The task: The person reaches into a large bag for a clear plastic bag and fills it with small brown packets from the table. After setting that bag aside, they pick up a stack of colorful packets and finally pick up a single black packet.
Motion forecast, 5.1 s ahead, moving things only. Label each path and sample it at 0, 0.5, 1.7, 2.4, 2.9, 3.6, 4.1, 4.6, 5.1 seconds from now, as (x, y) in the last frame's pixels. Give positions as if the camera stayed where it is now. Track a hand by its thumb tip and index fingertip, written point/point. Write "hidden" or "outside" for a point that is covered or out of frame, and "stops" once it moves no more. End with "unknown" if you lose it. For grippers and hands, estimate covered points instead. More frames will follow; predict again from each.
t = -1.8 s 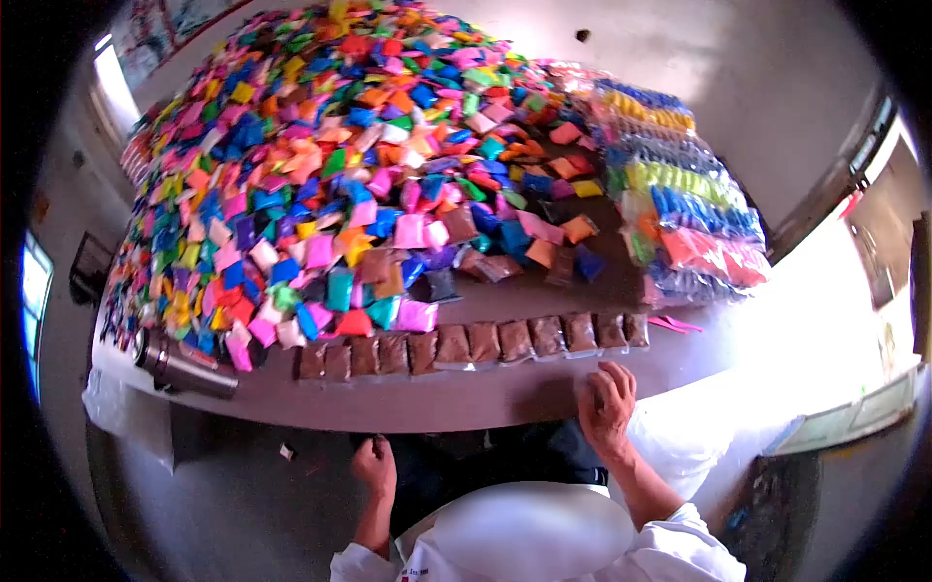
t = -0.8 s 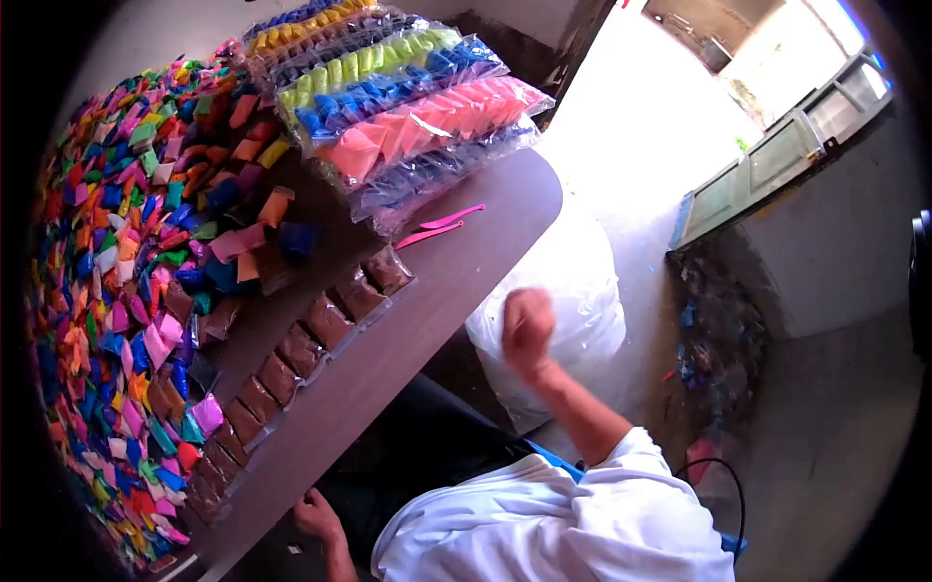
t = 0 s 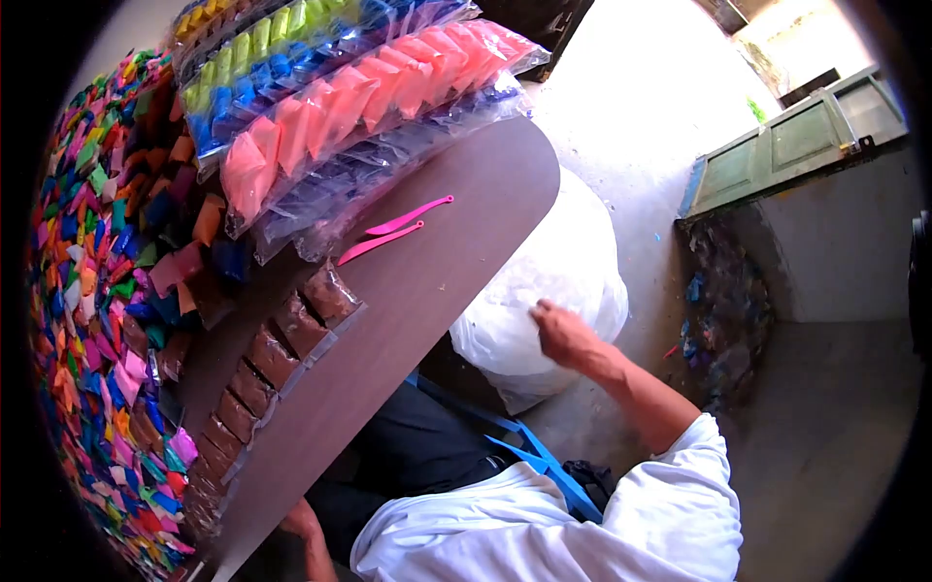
clear plastic bag: hidden hidden hidden hidden hidden (492, 331) (532, 332) (499, 430) (369, 492)
left hand: (286, 483)/(274, 487) (290, 488)/(275, 487) (348, 448)/(353, 446) (504, 397)/(492, 394) (530, 379)/(522, 369) (519, 380)/(512, 378) (492, 348)/(488, 361) (417, 380)/(461, 385) (325, 520)/(356, 517)
right hand: (545, 327)/(533, 319) (549, 280)/(551, 272) (569, 315)/(565, 314) (551, 377)/(554, 373) (544, 377)/(539, 370) (466, 285)/(462, 272) (572, 292)/(572, 297) (539, 423)/(540, 406) (414, 488)/(419, 473)

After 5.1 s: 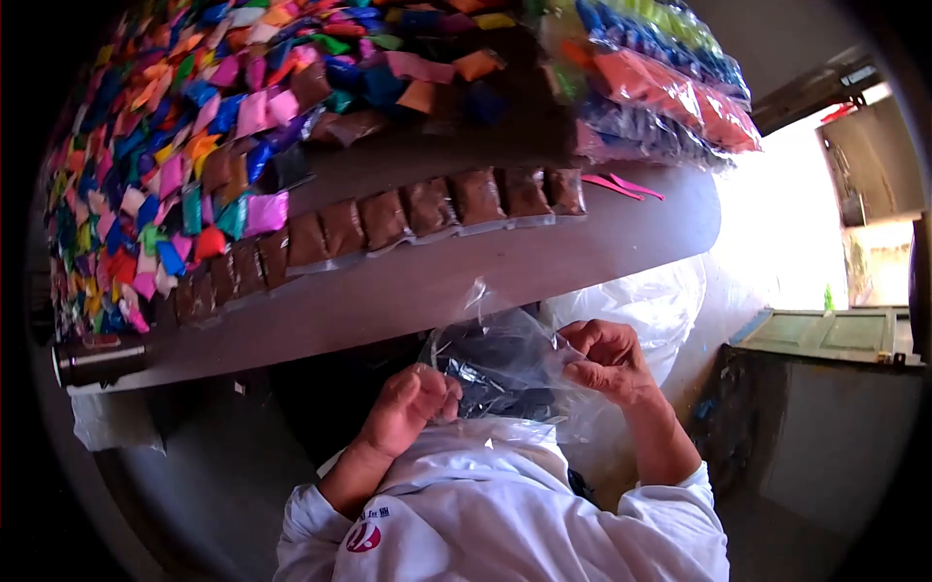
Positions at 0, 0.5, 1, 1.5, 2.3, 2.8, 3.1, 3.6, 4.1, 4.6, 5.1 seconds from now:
clear plastic bag: (502, 364) (410, 400) (380, 390) (436, 399) (410, 391) (417, 393) (403, 398) (426, 378) (417, 363) (401, 346) (390, 316)
left hand: (404, 377)/(438, 392) (296, 390)/(324, 420) (278, 384)/(308, 417) (247, 381)/(294, 414) (276, 385)/(326, 355) (339, 368)/(341, 361) (306, 367)/(331, 378) (292, 367)/(318, 388) (299, 363)/(330, 373) (305, 364)/(327, 369) (272, 355)/(289, 336)
right hand: (571, 372)/(577, 362) (523, 385)/(497, 338) (489, 476)/(482, 389) (524, 369)/(498, 362) (502, 339)/(483, 356) (487, 346)/(466, 358) (495, 343)/(481, 356) (534, 322)/(529, 312) (553, 330)/(564, 305) (399, 419)/(391, 404) (349, 402)/(325, 371)

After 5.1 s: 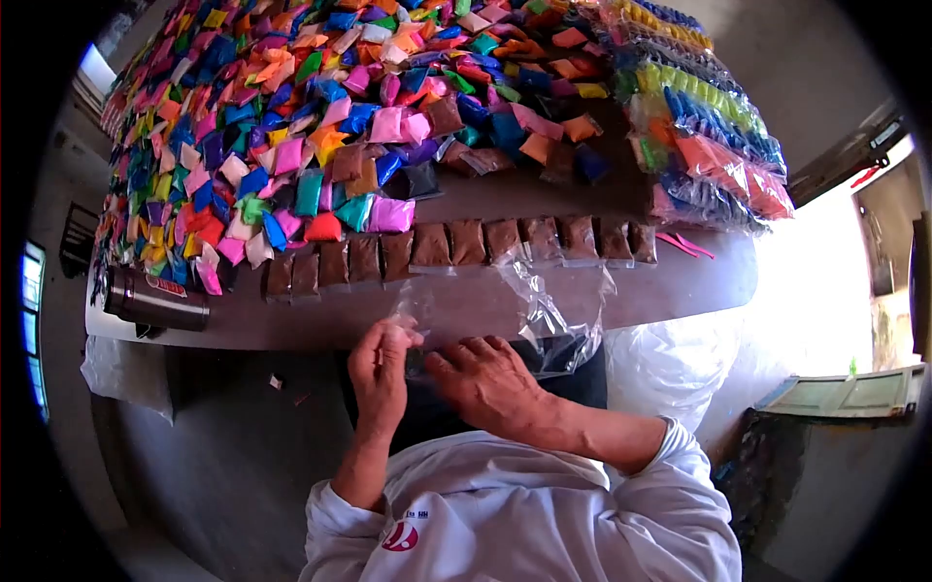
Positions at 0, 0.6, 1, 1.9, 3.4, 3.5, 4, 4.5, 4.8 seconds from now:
clear plastic bag: (510, 317) (510, 312) (491, 300) (481, 284) (497, 284) (495, 285) (490, 287) (488, 288) (484, 282)
pair of small brown packets: (628, 242) (628, 242) (628, 242) (628, 242) (628, 242) (614, 236) (610, 233) (636, 276) (455, 315)
left hand: (395, 333)/(408, 322) (376, 314)/(404, 309) (367, 277)/(387, 291) (382, 294)/(394, 287) stops
right hand: (453, 389)/(438, 357) (471, 391)/(464, 349) (412, 354)/(406, 328) (518, 314)/(522, 303) (645, 251)/(643, 217) (628, 249)/(628, 215) (617, 251)/(616, 209) (651, 298)/(656, 254) (447, 320)/(461, 297)

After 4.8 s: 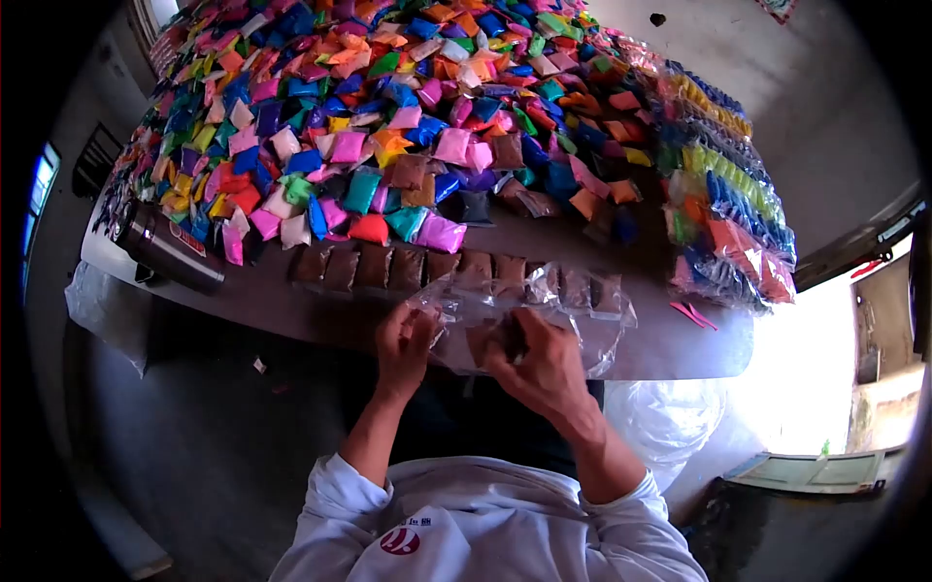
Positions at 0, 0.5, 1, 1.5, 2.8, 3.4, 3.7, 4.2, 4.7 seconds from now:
clear plastic bag: (524, 317) (527, 322) (520, 327) (524, 330) (523, 337) (523, 339) (521, 339) (518, 340) (516, 319)
pair of small brown packets: (498, 342) (460, 340) (456, 333) (442, 341) (447, 341) (447, 342) (447, 342) (446, 339) (439, 337)
pair of small brown packets: (591, 291) (591, 291) (591, 291) (591, 291) (591, 291) (575, 280) (578, 276) (634, 349) (480, 346)
right hand: (495, 346)/(509, 327) (454, 373)/(468, 309) (457, 351)/(487, 324) (448, 367)/(460, 328) (609, 316)/(612, 279) (582, 312)/(584, 265) (577, 301)/(576, 262) (647, 366)/(648, 321) (472, 374)/(497, 311)

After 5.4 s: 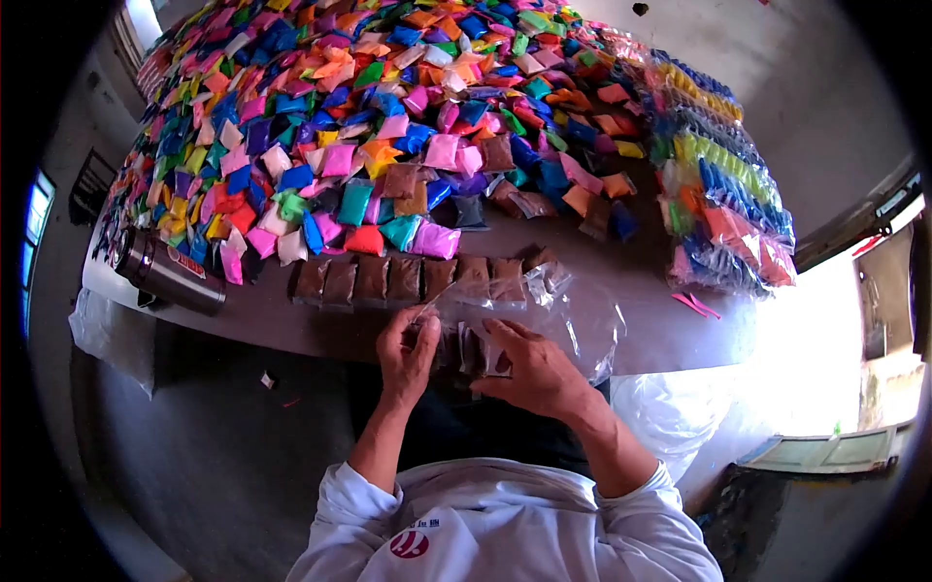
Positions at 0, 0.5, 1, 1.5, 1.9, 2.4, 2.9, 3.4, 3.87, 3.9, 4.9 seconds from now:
pair of small brown packets: (524, 275) (524, 275) (530, 267) (516, 274) (560, 246) (579, 355) (511, 350) (493, 350) (489, 352) (488, 351) (480, 353)
pair of small brown packets: (456, 279) (456, 279) (456, 279) (456, 279) (456, 279) (456, 279) (456, 279) (456, 279) (456, 279) (456, 279) (435, 279)
left hand: (434, 323)/(431, 311) (432, 324)/(430, 317) (433, 325)/(430, 314) (434, 327)/(432, 314) (427, 322)/(428, 312) (415, 315)/(416, 315) (418, 319)/(422, 313) (419, 319)/(421, 311) (423, 323)/(426, 312) stops
right hand: (482, 381)/(482, 327) (573, 273)/(560, 246) (563, 294)/(540, 252) (526, 295)/(506, 253) (558, 265)/(556, 227) (551, 373)/(568, 333) (509, 352)/(525, 330) (531, 330)/(531, 315) (475, 260)/(486, 234) (477, 270)/(488, 240) (455, 290)/(459, 257)

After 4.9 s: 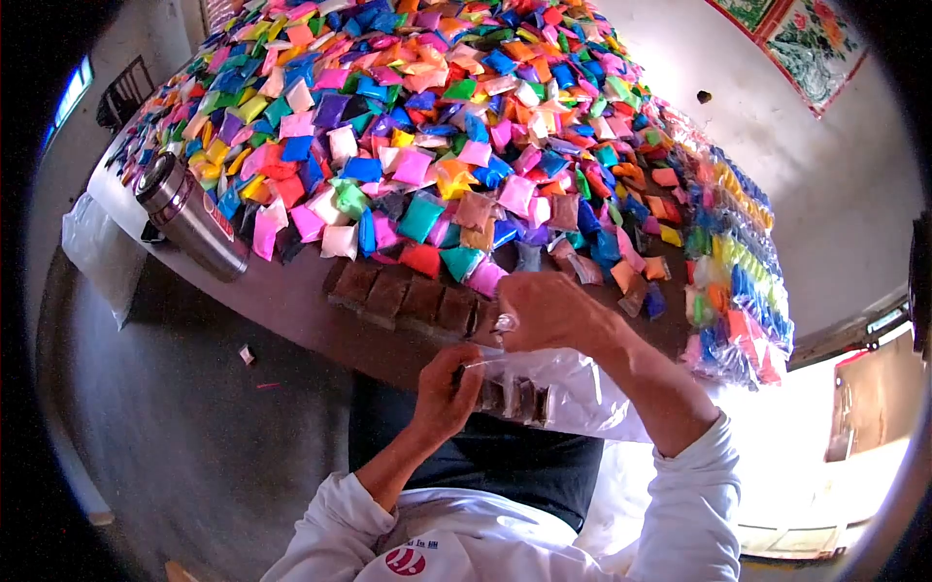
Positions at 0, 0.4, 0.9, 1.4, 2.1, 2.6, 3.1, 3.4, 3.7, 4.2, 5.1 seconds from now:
pair of small brown packets: (492, 320) (482, 322) (631, 356) (560, 403) (559, 401) (565, 406) (565, 404) (559, 412) (554, 414) (563, 402) (553, 403)
pair of small brown packets: (440, 306) (440, 306) (440, 306) (440, 306) (440, 306) (440, 306) (429, 299) (415, 307) (419, 306) (621, 392) (580, 408)
right hand: (512, 337)/(519, 305) (481, 347)/(495, 317) (627, 372)/(617, 344) (562, 403)/(576, 391) (601, 385)/(597, 379) (442, 325)/(447, 297) (457, 314)/(457, 277) (419, 328)/(417, 281) (426, 320)/(419, 280) (607, 406)/(620, 374) (595, 400)/(608, 411)

